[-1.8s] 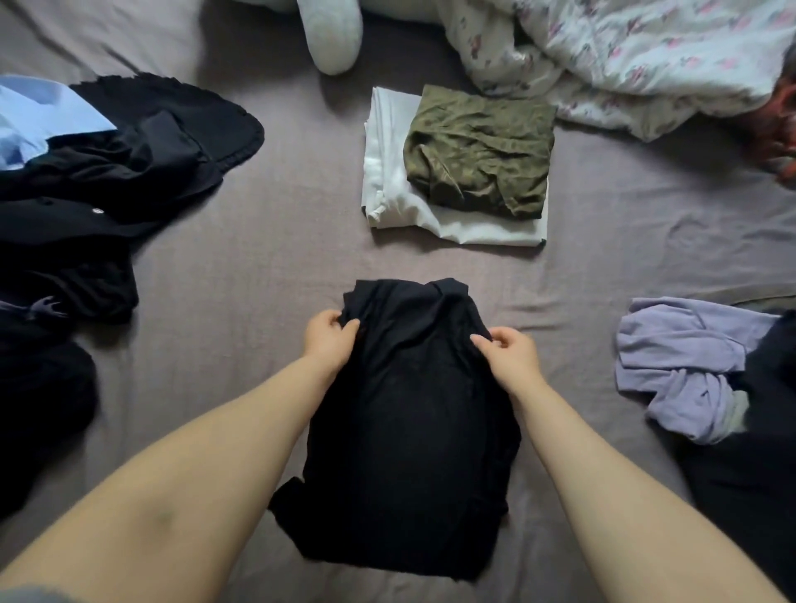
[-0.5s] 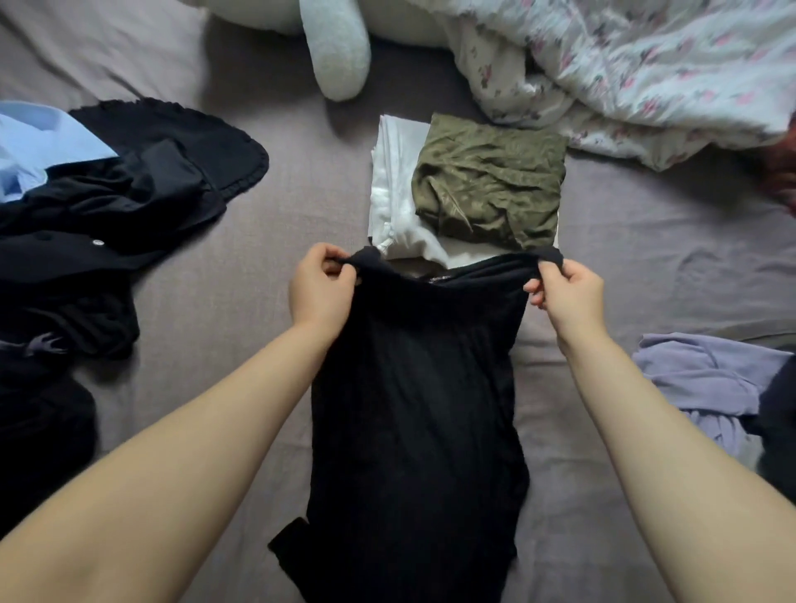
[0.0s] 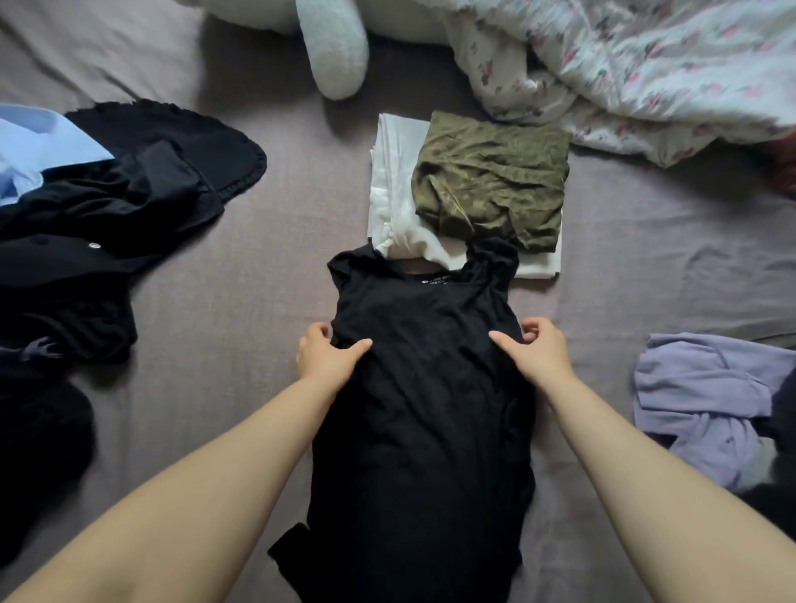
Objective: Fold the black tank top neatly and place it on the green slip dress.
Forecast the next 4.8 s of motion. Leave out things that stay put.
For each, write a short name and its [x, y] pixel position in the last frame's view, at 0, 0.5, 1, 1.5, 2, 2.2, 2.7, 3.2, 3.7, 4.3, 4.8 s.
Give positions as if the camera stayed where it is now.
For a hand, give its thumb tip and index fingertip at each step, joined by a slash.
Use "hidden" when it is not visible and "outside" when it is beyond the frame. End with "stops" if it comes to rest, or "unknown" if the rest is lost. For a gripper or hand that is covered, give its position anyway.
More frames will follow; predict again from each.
black tank top: [423, 429] [418, 436] [417, 433] [414, 465] [416, 457] [416, 450] [416, 463] [424, 470] [425, 472] [427, 390] [427, 371]
left hand: [364, 338]/[327, 329] [320, 462]/[300, 478] [291, 600]/[280, 597] outside outside outside outside outside [268, 527]/[264, 536] [285, 293]/[286, 295] [331, 299]/[310, 266]
right hand: [492, 332]/[517, 326] [483, 503]/[496, 518] outside outside outside outside outside outside [623, 562]/[600, 575] [599, 313]/[588, 314] [566, 291]/[582, 285]

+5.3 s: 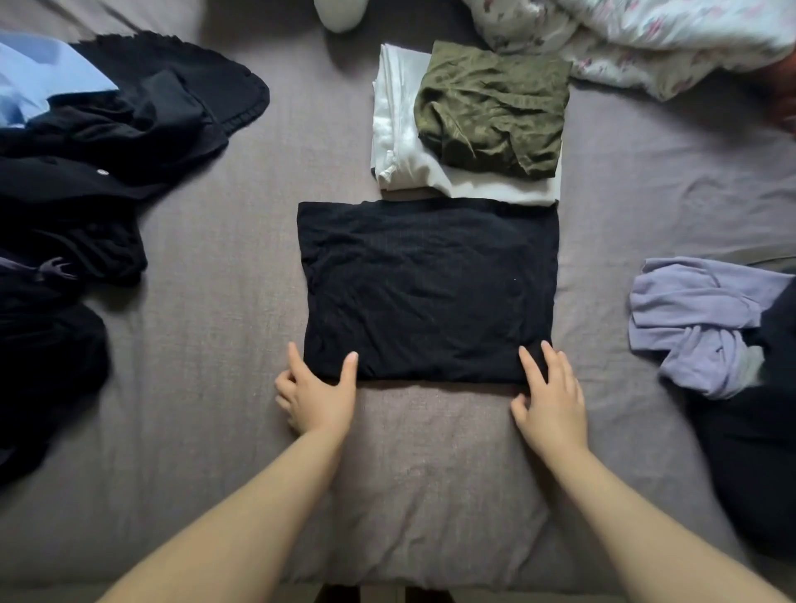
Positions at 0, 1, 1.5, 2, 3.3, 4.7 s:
black tank top: [429, 293] [458, 405] [411, 384] [427, 354] [345, 347] [355, 348]
left hand: [351, 356]/[290, 347] [229, 369]/[237, 346] [280, 280]/[281, 293] [326, 277]/[321, 259] [339, 421]/[337, 409] [321, 309]/[321, 315]
right hand: [524, 407]/[525, 357] [699, 400]/[693, 411] [592, 303]/[574, 294] [537, 263]/[535, 263] [349, 231]/[358, 241] [403, 322]/[406, 323]

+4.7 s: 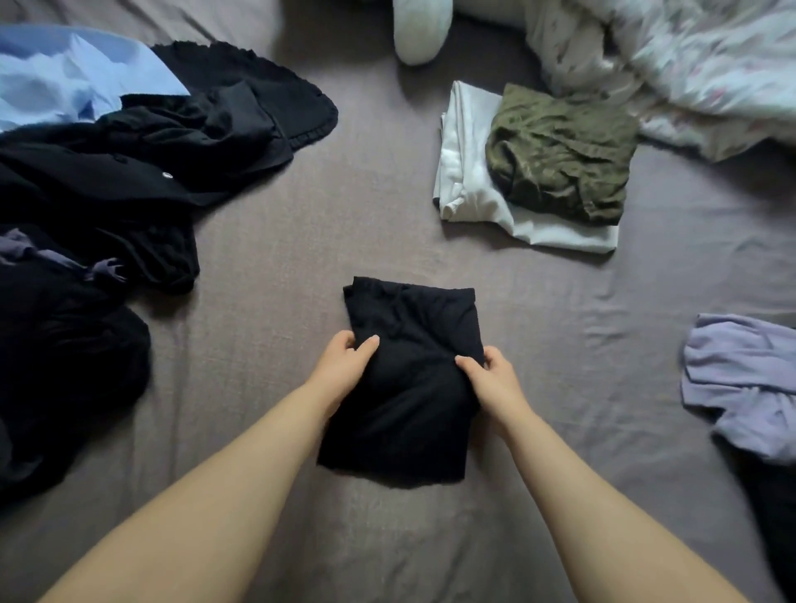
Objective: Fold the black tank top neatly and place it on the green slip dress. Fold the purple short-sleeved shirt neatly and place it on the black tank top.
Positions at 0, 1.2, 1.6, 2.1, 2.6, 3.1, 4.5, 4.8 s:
black tank top: [408, 379] [472, 383] [478, 382] [473, 380] [555, 246] [565, 137] [567, 144] [567, 144]
purple short-sleeved shirt: [744, 377] [744, 377] [744, 377] [744, 377] [744, 377] hidden outside outside
left hand: [376, 335]/[372, 342] [420, 383]/[397, 378] [434, 349]/[432, 350] [445, 340]/[400, 355] [516, 213]/[503, 209] [549, 151]/[521, 113] [709, 464]/[675, 368] [725, 466]/[733, 428]
right hand: [459, 357]/[462, 357] [511, 421]/[527, 411] [527, 361]/[535, 364] [513, 359]/[523, 390] [599, 232]/[606, 231] [577, 164]/[592, 140] outside/[776, 379] [739, 429]/[713, 405]

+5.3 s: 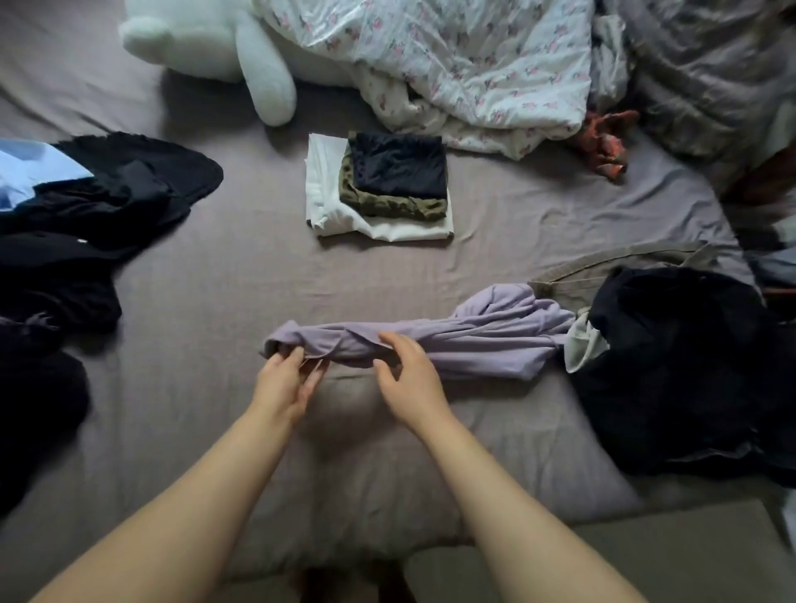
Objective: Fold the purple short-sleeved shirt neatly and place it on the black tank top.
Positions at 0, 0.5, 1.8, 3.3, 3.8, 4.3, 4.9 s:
purple short-sleeved shirt: [442, 341] [379, 352] [354, 394] [329, 404] [337, 419] [323, 430] [338, 433]
left hand: [303, 351]/[307, 336] [303, 387]/[305, 376] [263, 427]/[253, 416] [349, 428]/[343, 400] [331, 438]/[311, 436] [316, 410]/[307, 397] [309, 419]/[311, 396]
right hand: [377, 361]/[378, 334] [425, 356]/[427, 328] [420, 328]/[437, 323] [368, 483]/[349, 480] [441, 439]/[429, 420] [387, 441]/[393, 450] [391, 435]/[388, 437]

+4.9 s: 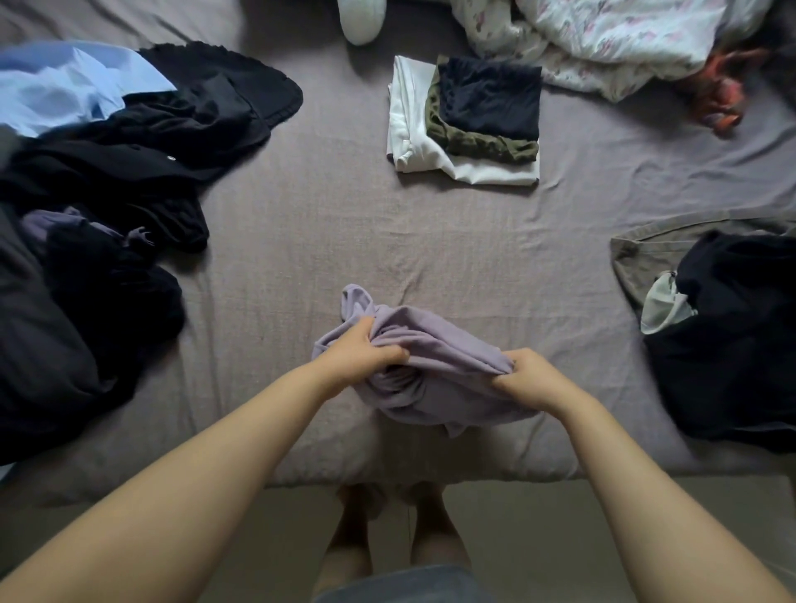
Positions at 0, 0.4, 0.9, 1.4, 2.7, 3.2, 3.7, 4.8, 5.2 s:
purple short-sleeved shirt: [425, 367] [437, 365] [429, 366] [430, 361] [405, 337] [404, 340] [417, 339] [407, 332] [426, 334]
left hand: [410, 350]/[404, 330] [397, 349]/[404, 350] [390, 368]/[380, 377] [413, 370]/[412, 360] [275, 286]/[274, 286] [387, 354]/[378, 326] [371, 295]/[373, 296] [456, 319]/[430, 301] [447, 320]/[439, 337]
right hand: [481, 374]/[477, 375] [480, 322]/[467, 316] [457, 334]/[442, 333] [438, 315]/[432, 314] [512, 337]/[512, 330] [427, 338]/[432, 330] [494, 376]/[494, 377] [500, 325]/[486, 332] [523, 335]/[531, 330]

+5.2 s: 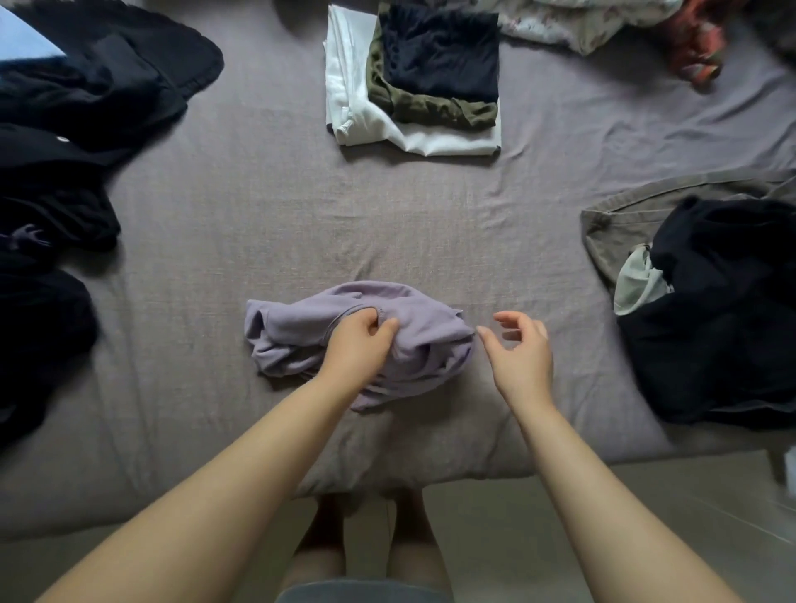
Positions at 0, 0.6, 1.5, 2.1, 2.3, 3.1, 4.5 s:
purple short-sleeved shirt: [367, 336] [351, 338] [339, 345] [390, 347] [387, 345] [378, 309] [375, 274]
left hand: [392, 317]/[381, 339] [432, 347]/[417, 344] [412, 331]/[420, 341] [362, 328]/[344, 306] [342, 317]/[337, 314] [234, 222]/[247, 210] [302, 337]/[284, 330]
right hand: [481, 328]/[491, 322] [431, 310]/[421, 325] [412, 350]/[396, 344] [494, 344]/[511, 329] [478, 334]/[493, 299] [568, 260]/[536, 244] [408, 354]/[410, 351]

